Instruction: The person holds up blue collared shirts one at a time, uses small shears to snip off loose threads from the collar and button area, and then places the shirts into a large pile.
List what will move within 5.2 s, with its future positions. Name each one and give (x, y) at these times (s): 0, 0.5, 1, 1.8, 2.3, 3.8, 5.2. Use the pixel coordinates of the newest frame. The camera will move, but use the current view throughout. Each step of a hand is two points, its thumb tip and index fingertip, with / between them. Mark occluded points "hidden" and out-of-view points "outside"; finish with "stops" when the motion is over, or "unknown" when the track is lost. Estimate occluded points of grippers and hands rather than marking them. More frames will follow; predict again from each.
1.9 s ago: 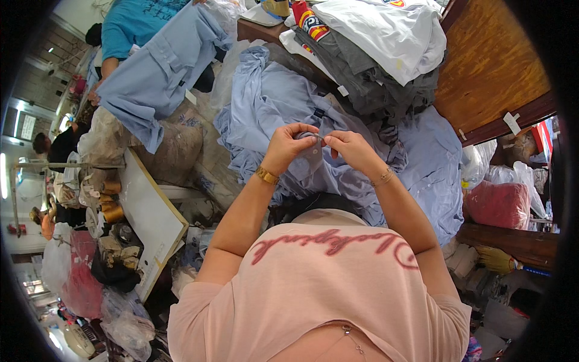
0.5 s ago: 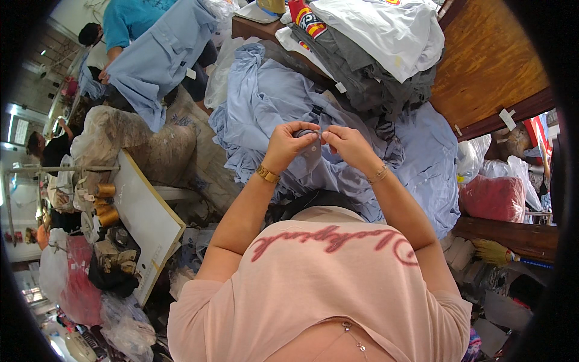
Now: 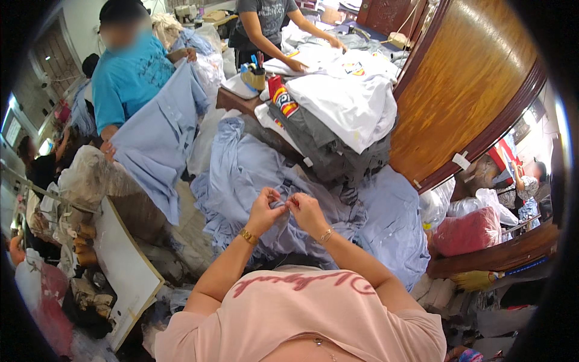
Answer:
light blue collared shirt: (289, 226) (285, 220) (269, 209) (295, 219) stops
light blue collared shirt: (163, 136) (163, 136) (163, 136) (146, 158) (166, 182) (250, 146) (429, 222)
small metal thread snips: (289, 201) (332, 202) (330, 224) (280, 183) hidden (498, 217) (450, 298)
left hand: (288, 206)/(280, 196) (257, 198)/(258, 194) (220, 182)/(223, 181) (143, 180)/(137, 177) (181, 186)/(178, 177) (172, 80)/(174, 75) (380, 178)/(387, 176)
right hand: (289, 203)/(292, 201) (318, 211)/(319, 208) (320, 230)/(319, 229) (269, 190)/(266, 190) (160, 181)/(170, 164) (470, 205)/(476, 194) (443, 294)/(444, 292)

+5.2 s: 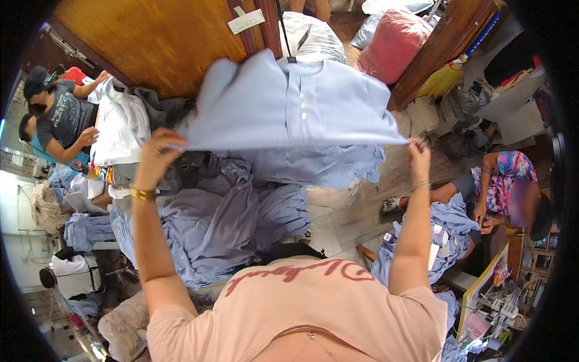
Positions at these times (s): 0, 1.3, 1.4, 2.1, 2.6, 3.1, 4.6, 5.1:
light blue collared shirt: (222, 213) (222, 213) (222, 213) (222, 213) (222, 213) (222, 213) (222, 213) (222, 194)
light blue collared shirt: (294, 107) (287, 139) stops
small metal thread snips: (422, 142) hidden hidden hidden (204, 262) (212, 281) hidden (263, 208)
left hand: (180, 154)/(183, 144) (249, 200)/(257, 193) (246, 203)/(254, 196) (193, 273)/(205, 277) (264, 350)/(264, 348) outside outside (161, 285)/(161, 281)
right hand: (410, 144)/(408, 142) (250, 224)/(241, 215) (246, 229)/(236, 219) (226, 234)/(224, 238) (206, 268)/(208, 269) (215, 288)/(216, 288) (246, 299)/(248, 295) (256, 217)/(258, 209)

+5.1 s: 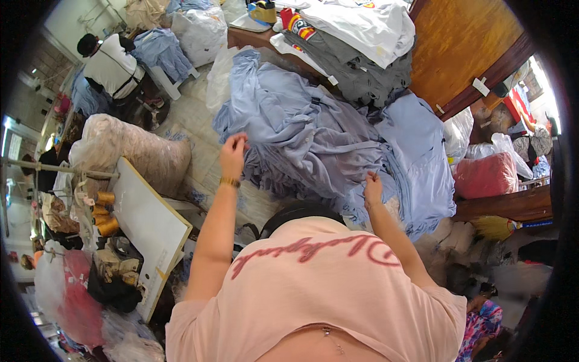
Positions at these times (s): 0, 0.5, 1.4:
light blue collared shirt: (308, 140) (306, 137) (320, 99)
small metal thread snips: (374, 175) (400, 163) (424, 150)
left hand: (241, 141)/(242, 139) (235, 86)/(234, 86) (239, 15)/(247, 17)
right hand: (364, 175)/(366, 172) (388, 158)/(388, 161) (416, 141)/(415, 145)

